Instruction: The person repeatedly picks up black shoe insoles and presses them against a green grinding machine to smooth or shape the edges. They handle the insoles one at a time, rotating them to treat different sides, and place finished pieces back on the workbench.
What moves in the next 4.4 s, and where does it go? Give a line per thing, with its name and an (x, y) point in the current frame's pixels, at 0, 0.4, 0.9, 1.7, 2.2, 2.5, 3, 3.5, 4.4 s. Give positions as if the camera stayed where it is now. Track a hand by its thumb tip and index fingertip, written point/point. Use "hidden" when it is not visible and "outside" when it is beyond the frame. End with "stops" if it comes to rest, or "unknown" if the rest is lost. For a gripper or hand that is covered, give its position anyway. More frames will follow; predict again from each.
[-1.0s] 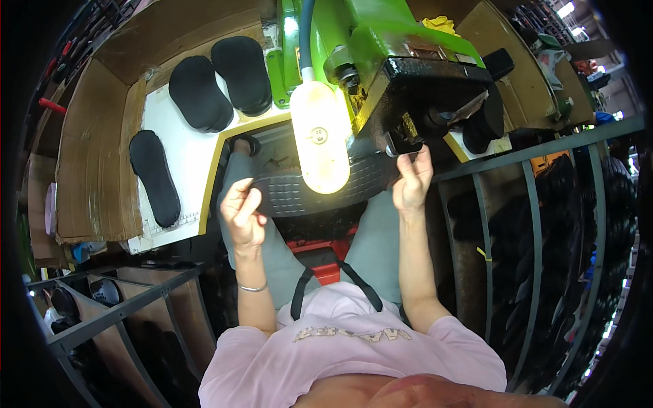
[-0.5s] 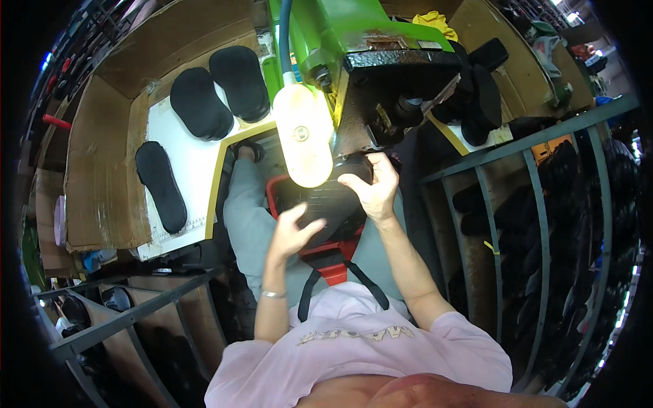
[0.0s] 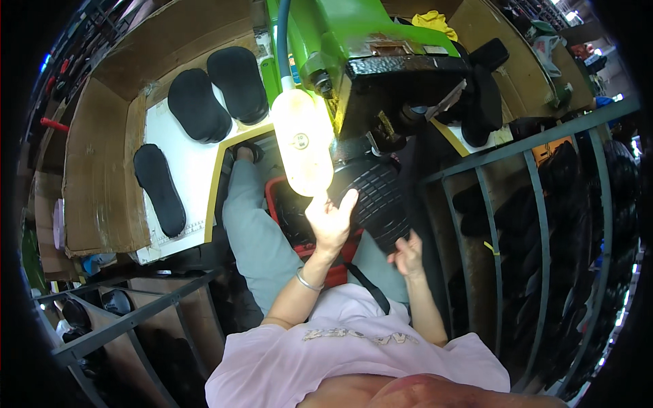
black shoe insole: (375, 201) (356, 181) (322, 205) (245, 228) (194, 104) stops
black shoe insole: (160, 189) (160, 189) (160, 189) (160, 189) (174, 203) (284, 225) (370, 205) (389, 182) (323, 211)
left hand: (350, 194)/(342, 179) (302, 197)/(290, 185) (289, 234)/(284, 228) (205, 223)/(186, 213) (214, 238)/(206, 226) (297, 256)/(289, 253) (364, 176)/(357, 170) (351, 194)/(334, 183) (304, 252)/(301, 235)
right hand: (397, 240)/(396, 225) (416, 163)/(422, 146) (342, 182)/(374, 146) (290, 248)/(279, 242) (235, 149)/(221, 136) (314, 248)/(309, 209) (363, 249)/(361, 232) (435, 190)/(438, 181) (330, 184)/(352, 163)

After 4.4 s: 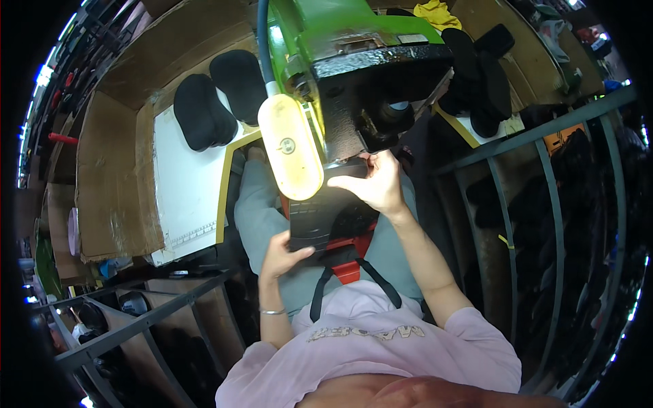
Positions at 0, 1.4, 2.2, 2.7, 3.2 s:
black shoe insole: (329, 210) (312, 200) (364, 175) (317, 209) (324, 220)
left hand: (313, 251)/(310, 234) (257, 208)/(251, 203) (315, 177)/(307, 171) (265, 225)/(264, 222) (318, 212)/(308, 203)
right hand: (334, 183)/(356, 160) (374, 169)/(380, 143) (427, 141)/(429, 130) (353, 181)/(374, 160) (365, 184)/(357, 185)

